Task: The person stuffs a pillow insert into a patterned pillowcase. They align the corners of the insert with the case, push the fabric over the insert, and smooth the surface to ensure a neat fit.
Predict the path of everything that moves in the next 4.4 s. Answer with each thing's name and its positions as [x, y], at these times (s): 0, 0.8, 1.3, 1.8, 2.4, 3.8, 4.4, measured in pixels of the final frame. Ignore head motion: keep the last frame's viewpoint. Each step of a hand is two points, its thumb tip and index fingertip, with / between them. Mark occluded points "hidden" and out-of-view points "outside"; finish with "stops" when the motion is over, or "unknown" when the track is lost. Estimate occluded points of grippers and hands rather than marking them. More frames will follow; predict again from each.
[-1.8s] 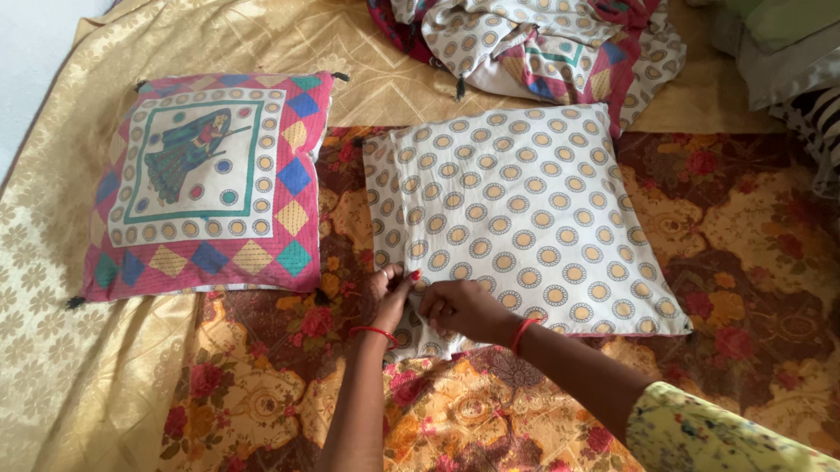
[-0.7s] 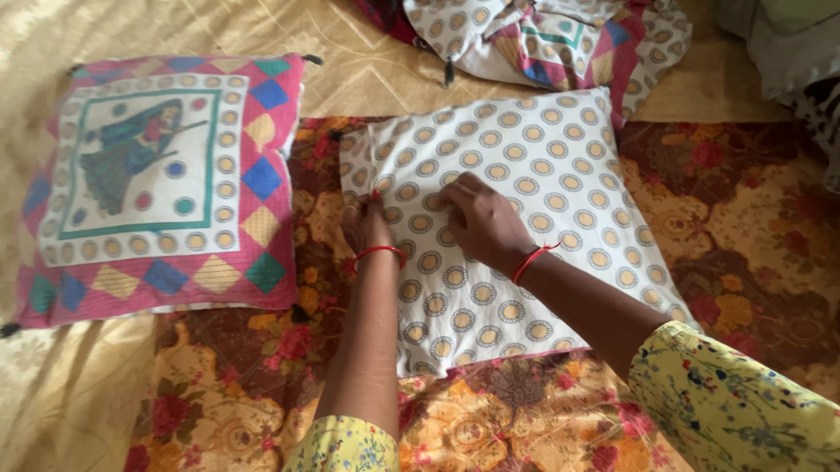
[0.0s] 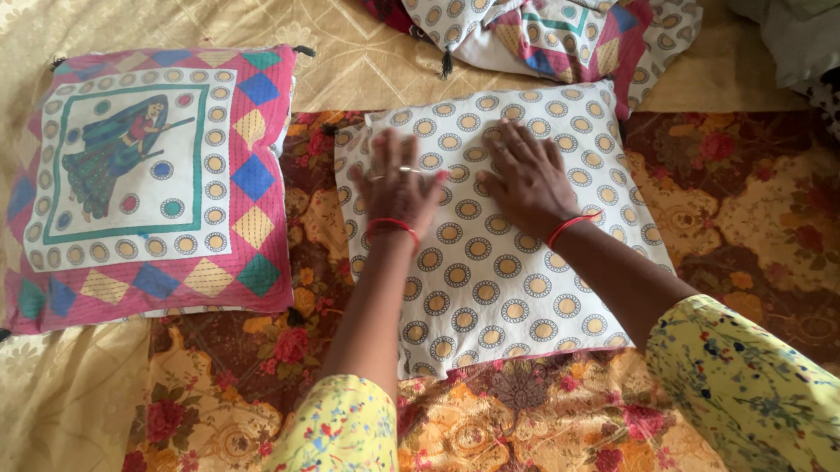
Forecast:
pink patterned cushion with dotted back: [496, 226] [498, 226] [497, 225] [510, 234] [514, 170] [503, 227] [502, 230]
left hand: [440, 168]/[410, 134] [490, 194]/[472, 150] [424, 208]/[368, 195] [399, 198]/[373, 231] [376, 168]/[378, 150] [350, 253]/[340, 274] [501, 244]/[471, 186]
right hand: [482, 173]/[492, 133] [508, 190]/[510, 150] [561, 186]/[588, 153] [609, 172]/[614, 193] [691, 133]/[673, 137] [559, 237]/[573, 190] [533, 239]/[544, 191]

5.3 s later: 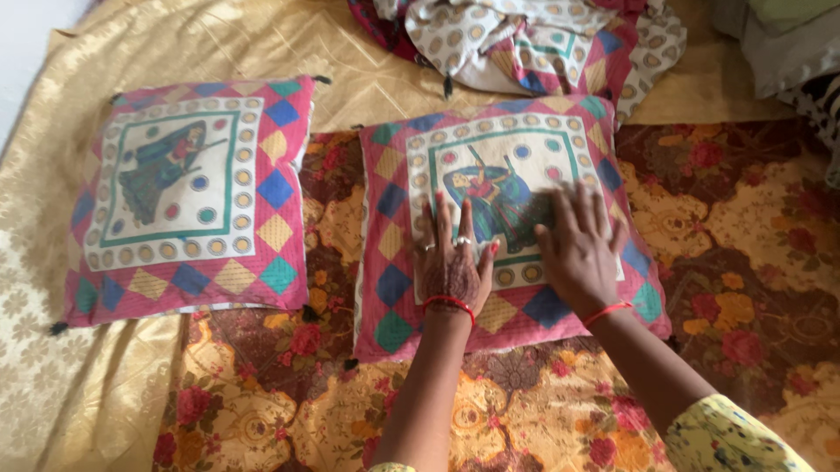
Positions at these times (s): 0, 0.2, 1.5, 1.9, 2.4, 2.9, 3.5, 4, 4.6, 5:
pink patterned cushion with dotted back: [499, 220] [500, 224] [500, 218] [500, 218] [507, 222] [504, 209] [309, 157] [210, 179] [236, 184] [233, 185]
left hand: [495, 244]/[464, 198] [493, 241]/[481, 194] [432, 238]/[376, 237] [427, 238]/[378, 242] [417, 225]/[392, 247] [379, 195]/[376, 205] [114, 145]/[126, 138] [12, 140]/[23, 141] [209, 158]/[161, 125] [224, 164]/[166, 133]
right hand: [542, 227]/[560, 186] [518, 233]/[523, 189] [554, 229]/[605, 192] [557, 230]/[613, 195] [581, 224]/[600, 223] [605, 188]/[598, 179] [382, 122]/[385, 119] [270, 142]/[288, 144] [244, 203]/[245, 142] [288, 226]/[277, 169]

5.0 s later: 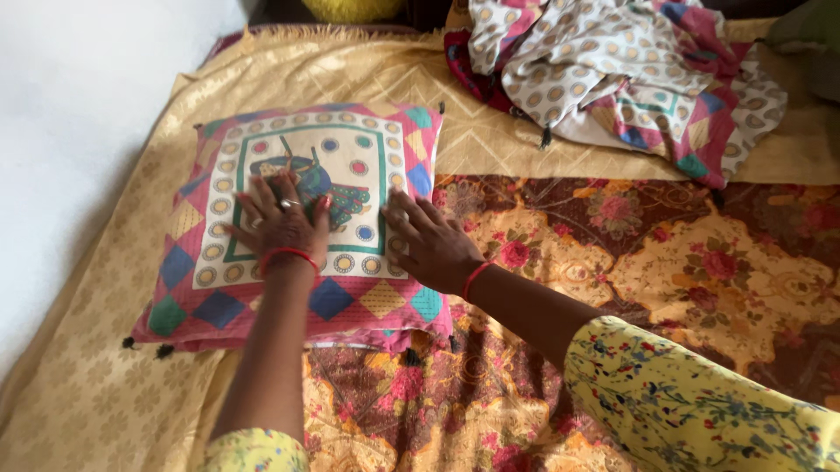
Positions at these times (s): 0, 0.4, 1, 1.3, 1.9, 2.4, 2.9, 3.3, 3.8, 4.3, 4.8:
pink patterned cushion with dotted back: [304, 220] [267, 225] stops
empty dotted pillowcase with pink border: [663, 98] [663, 98] [663, 98] [663, 98] [736, 73] outside outside outside [729, 152] [659, 212] [592, 245]
left hand: [331, 199]/[283, 168] [487, 209]/[487, 162] [645, 202]/[663, 160] [656, 209]/[668, 167] [631, 209]/[644, 179] [660, 170]/[653, 99] [708, 179]/[668, 77] [643, 156]/[603, 140] [530, 31]/outside [421, 141]/[405, 136] outside/[379, 5]
right hand: [389, 259]/[385, 207] [501, 236]/[495, 197] [678, 202]/[683, 169] [675, 207]/[681, 177] [722, 131]/[716, 137] outside outside unknown

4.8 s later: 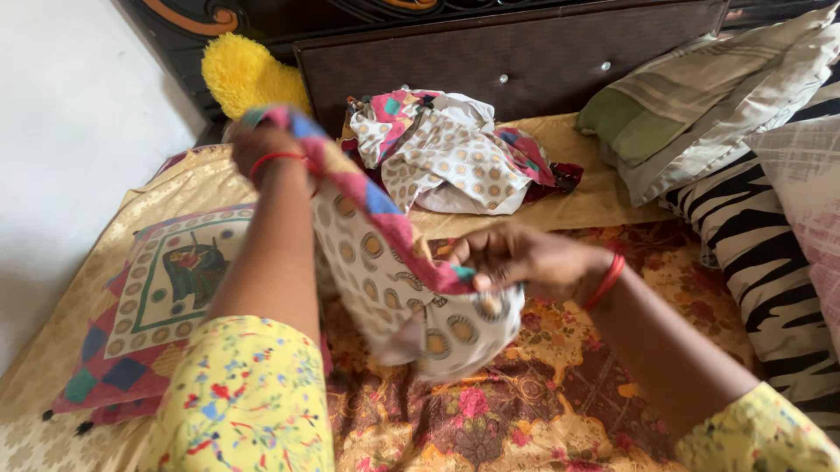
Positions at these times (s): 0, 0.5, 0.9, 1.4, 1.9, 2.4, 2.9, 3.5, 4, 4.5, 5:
empty dotted pillowcase with pink border: [400, 269] [443, 282] [443, 286] [442, 293] [442, 304] [425, 291] stops
grey pillow insert: [735, 121] [735, 121] [735, 121] [735, 121] [735, 121] [735, 121] [684, 69] [686, 86] [677, 74] [646, 81] [639, 108]
left hand: [246, 116]/[256, 128] [461, 234]/[441, 198] [382, 345]/[352, 322] [377, 374]/[356, 342] [387, 347]/[375, 328] [525, 250]/[520, 232] [580, 214]/[578, 192] [545, 223]/[537, 199] [550, 167]/[548, 201] [581, 176]/[565, 186] [598, 206]/[564, 210]
right hand: [480, 290]/[455, 275] [566, 308]/[560, 313] [546, 324]/[560, 302] [558, 335]/[550, 326] [561, 354]/[556, 346] [572, 277]/[579, 286] [607, 204]/[619, 190] [649, 167]/[644, 164] [662, 121]/[669, 120] [599, 201]/[593, 194] [655, 129]/[689, 153]

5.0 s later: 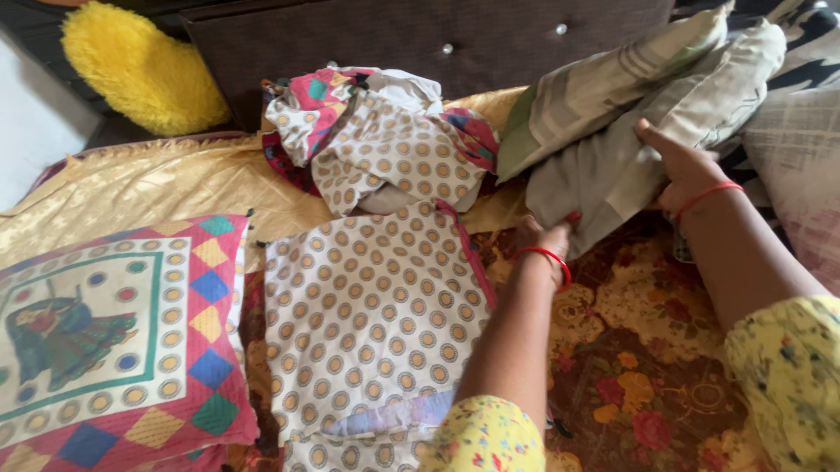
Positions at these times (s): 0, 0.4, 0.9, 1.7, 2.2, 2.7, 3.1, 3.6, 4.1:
grey pillow insert: [656, 142] [619, 113] [629, 158] [406, 384] [416, 423] [421, 433] [438, 431] [425, 442] [436, 429]
left hand: [576, 217]/[536, 219] [516, 192]/[525, 211] [359, 214]/[435, 217] [261, 328]/[287, 318] [317, 431]/[306, 414] [331, 415]/[326, 392] [334, 416]/[304, 396] [321, 402]/[280, 364] [313, 327]/[295, 306]
right hand: [643, 121]/[682, 146] [668, 96]/[713, 67] [702, 84]/[692, 54] [529, 303]/[508, 293] [516, 339]/[509, 349] [486, 346]/[522, 298] [502, 334]/[533, 297] [465, 331]/[475, 303] [356, 263]/[375, 240]

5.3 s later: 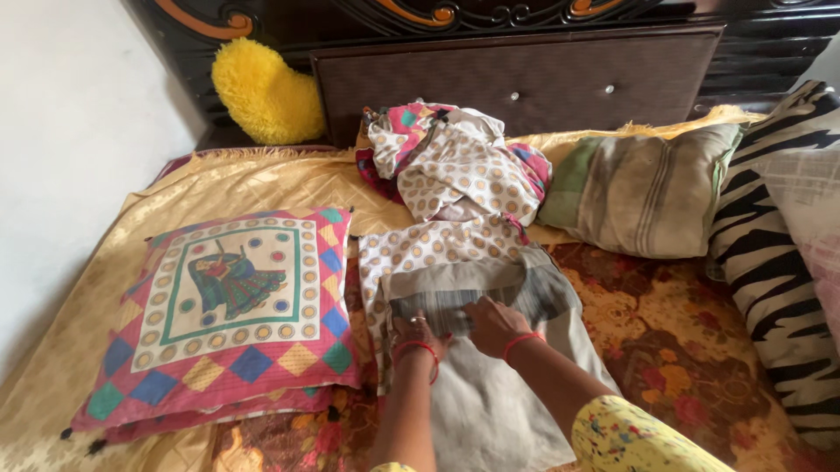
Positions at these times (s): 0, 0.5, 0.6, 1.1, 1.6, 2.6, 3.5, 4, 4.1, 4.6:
grey pillow insert: [488, 361] [494, 370] [495, 374] [488, 373] [492, 368] [497, 366] [508, 363] [513, 362] [514, 360] [519, 361]
left hand: [452, 336]/[416, 310] [455, 338]/[435, 301] [459, 337]/[438, 300] [445, 350]/[410, 326] [437, 352]/[403, 338] [434, 333]/[401, 343] [482, 322]/[467, 291] [435, 354]/[431, 335] [425, 375]/[428, 357] [425, 376]/[439, 365]
right hand: [474, 333]/[469, 311] [480, 351]/[475, 316] [479, 350]/[476, 319] [482, 348]/[478, 324] [486, 345]/[482, 320] [473, 337]/[477, 316] [450, 286]/[504, 249] [481, 283]/[501, 262] [489, 281]/[508, 259] [489, 281]/[509, 258]

